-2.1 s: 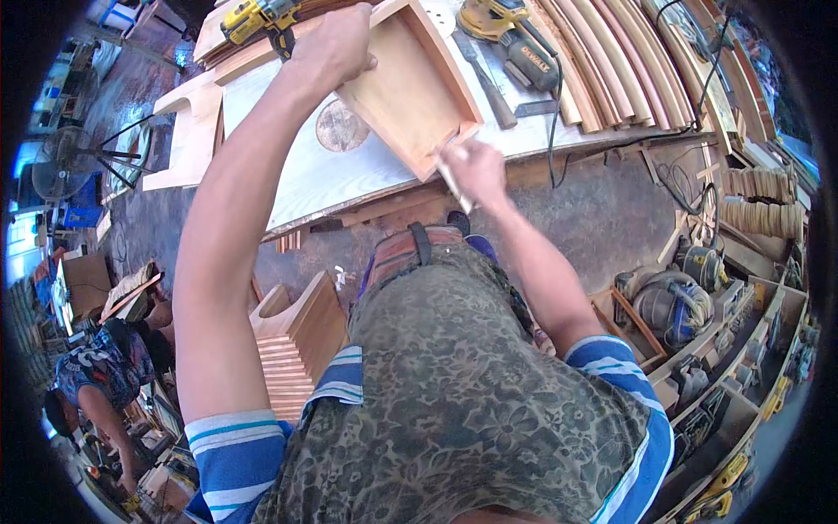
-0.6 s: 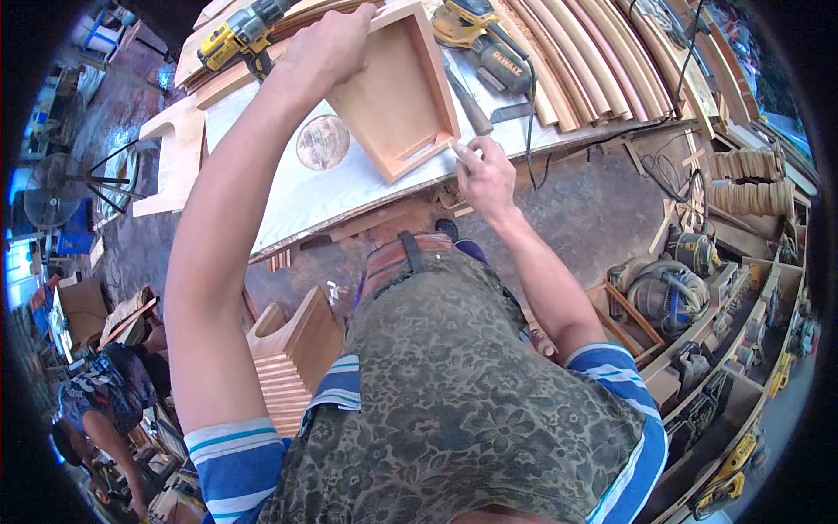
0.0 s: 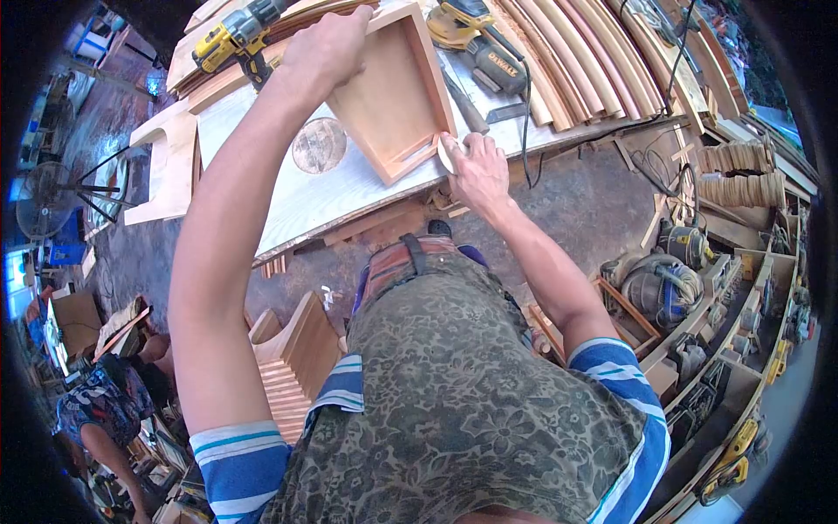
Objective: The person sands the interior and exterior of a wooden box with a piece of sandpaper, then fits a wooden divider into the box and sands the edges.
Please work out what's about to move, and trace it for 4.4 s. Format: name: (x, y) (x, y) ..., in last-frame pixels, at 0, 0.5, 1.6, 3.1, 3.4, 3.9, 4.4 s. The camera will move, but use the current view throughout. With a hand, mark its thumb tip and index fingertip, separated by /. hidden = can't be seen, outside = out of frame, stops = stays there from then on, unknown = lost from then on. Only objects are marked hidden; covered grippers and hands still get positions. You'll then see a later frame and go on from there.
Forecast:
shallow wooden box: (395, 92) (393, 95) (411, 101) (418, 101) (418, 104) (425, 102) (431, 98)
folded piece of sandpaper: (446, 157) (436, 156) (420, 173) (426, 171) (427, 170) (426, 174) (425, 179)
left hand: (354, 58)/(363, 12) (352, 61)/(359, 14) (376, 52)/(378, 31) (375, 55)/(379, 32) (377, 57)/(380, 37) (383, 55)/(385, 31) (388, 56)/(388, 32)
right hand: (456, 171)/(447, 135) (448, 166)/(437, 138) (434, 176)/(414, 156) (446, 172)/(430, 162) stops

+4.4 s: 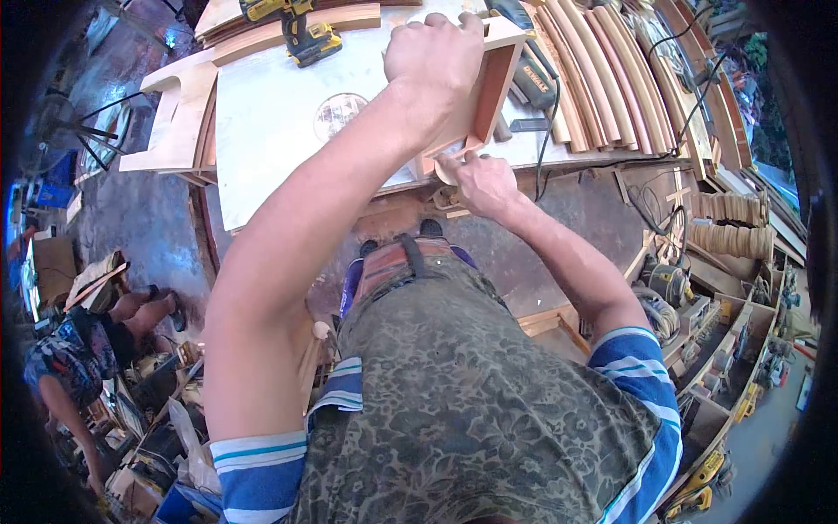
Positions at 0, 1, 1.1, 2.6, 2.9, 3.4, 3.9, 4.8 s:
shallow wooden box: (479, 94) (497, 102) (501, 107) (512, 112) (518, 118) (518, 116) (515, 109) (527, 118)
left hand: (448, 45)/(453, 23) (515, 65)/(491, 47) (523, 71)/(501, 53) (485, 108)/(477, 76) (505, 119)/(525, 75) (497, 109)/(528, 72) (501, 109)/(518, 70) (515, 132)/(532, 77)
right hand: (467, 171)/(453, 154) (469, 172)/(457, 141) (466, 172)/(456, 141) (462, 184)/(456, 157) (460, 187)/(456, 162) (476, 184)/(471, 158) (456, 195)/(445, 164) (431, 165)/(448, 171)

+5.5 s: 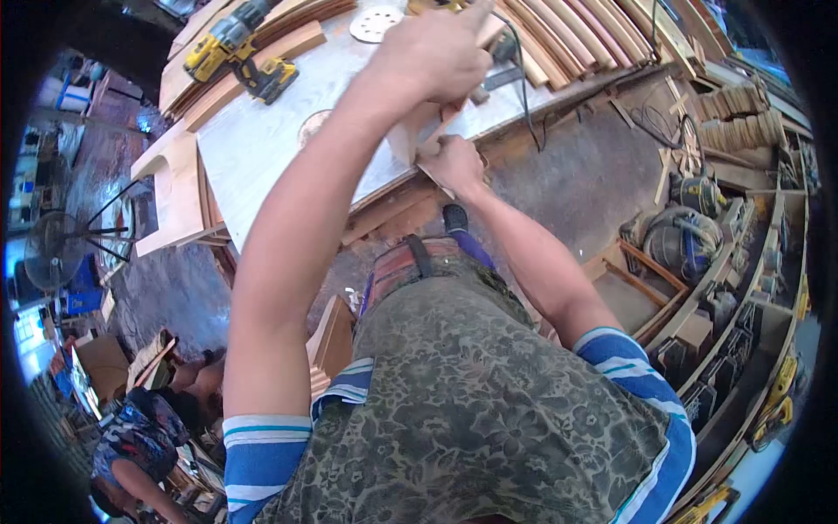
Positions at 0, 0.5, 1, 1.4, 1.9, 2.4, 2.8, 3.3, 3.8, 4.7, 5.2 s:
shallow wooden box: (432, 107) (416, 108) (428, 102) (425, 103) (427, 104) (427, 104) (425, 102) (430, 94) (426, 89) (422, 75) (445, 78)
folded piece of sandpaper: (429, 170) (435, 168) (445, 161) (440, 176) (455, 141) (455, 144) (453, 144) (442, 154) (436, 140) (411, 149) (427, 142)
left hand: (472, 51)/outside (466, 44)/outside (464, 41)/outside (466, 40)/outside (463, 42)/outside (466, 43)/outside (462, 41)/outside (461, 41)/outside (446, 40)/outside (420, 33)/outside (447, 44)/outside
right hand: (416, 153)/(436, 148) (416, 142)/(435, 141) (428, 135)/(443, 140) (418, 138)/(438, 139) (435, 114)/(453, 124) (440, 117)/(463, 125) (434, 120)/(459, 129) (434, 126)/(452, 129) (435, 130)/(428, 121) (422, 147)/(418, 145) (430, 140)/(429, 136)

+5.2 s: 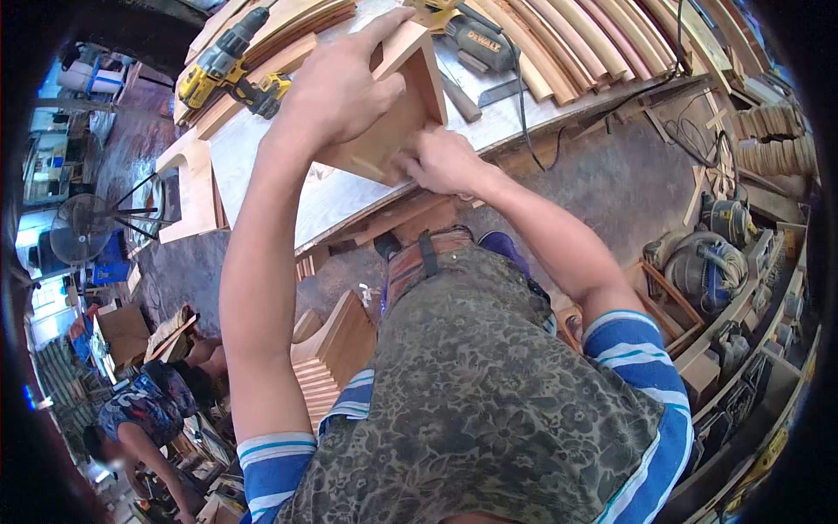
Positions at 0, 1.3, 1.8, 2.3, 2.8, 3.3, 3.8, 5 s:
shallow wooden box: (390, 115) (398, 107) (394, 106) (394, 107) (397, 99) (401, 96) (397, 100) (391, 102)
folded piece of sandpaper: (403, 168) (409, 193) (415, 199) (412, 193) (413, 193) (410, 190) (422, 184) (418, 183)
right hand: (404, 167)/(408, 161) (389, 166)/(404, 157) (390, 159)/(399, 155) (390, 160)/(396, 159) (389, 157)/(397, 155) (384, 155)/(392, 153) (394, 164)/(406, 154) (390, 147)/(407, 147)

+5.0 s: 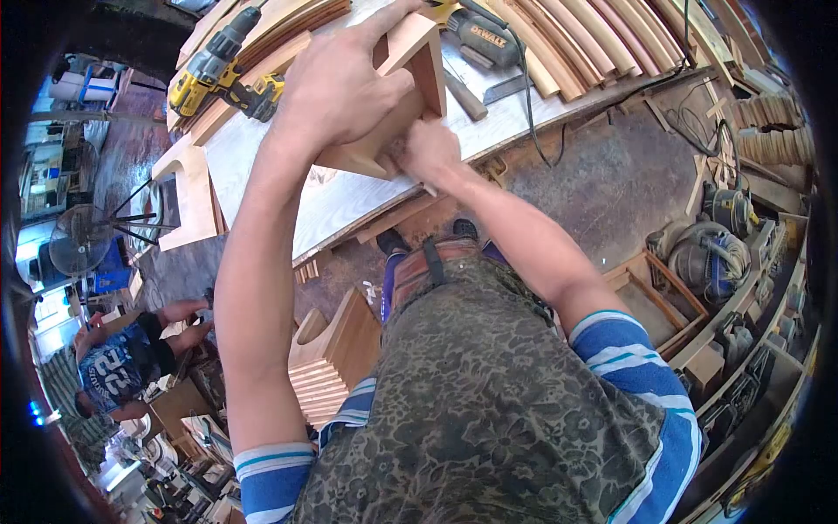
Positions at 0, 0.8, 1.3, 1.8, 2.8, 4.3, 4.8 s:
shallow wooden box: (398, 107) (398, 122) (391, 139) (400, 128) (392, 130) (387, 124) (384, 128)
folded piece of sandpaper: (424, 185) (439, 150) (436, 151) (438, 144) (433, 127) (419, 147) (423, 136)
left hand: (396, 70)/(413, 1) (419, 47)/outside (421, 51)/(384, 11) (413, 43)/outside (414, 47)/(376, 2) (407, 50)/outside (405, 51)/outside
right hand: (394, 149)/(412, 148) (435, 112)/(450, 118) (427, 111)/(444, 112) (437, 105)/(448, 107) (429, 122)/(421, 107) (435, 145)/(410, 129) (438, 138)/(414, 130)

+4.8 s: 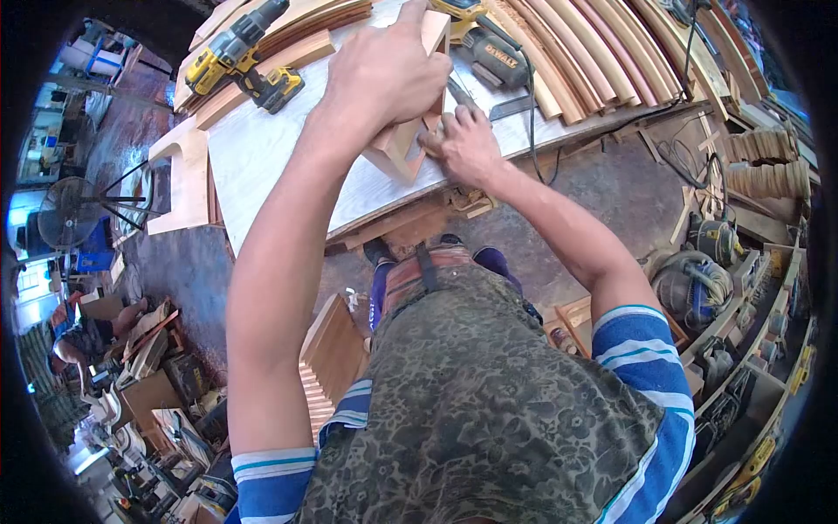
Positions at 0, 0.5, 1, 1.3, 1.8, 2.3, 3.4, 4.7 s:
shallow wooden box: (403, 128) (407, 127) (414, 114) (412, 110) (412, 111) (426, 118) (399, 111) (397, 116)
folded piece of sandpaper: (429, 144) (441, 144) hidden hidden hidden hidden (425, 126) (434, 137)
left hand: (435, 58)/(413, 6) (426, 76)/(413, 36) (424, 73)/(413, 23) (425, 68)/(415, 13) (433, 52)/(424, 17) (456, 56)/(447, 53) (451, 46)/(437, 15) (454, 46)/(441, 18)
right hand: (444, 147)/(421, 137) (446, 142)/(419, 125) (434, 125)/(440, 115) (432, 122)/(447, 117) (419, 112)/(456, 91) (429, 124)/(446, 110) (425, 116)/(432, 120) (440, 150)/(432, 132)

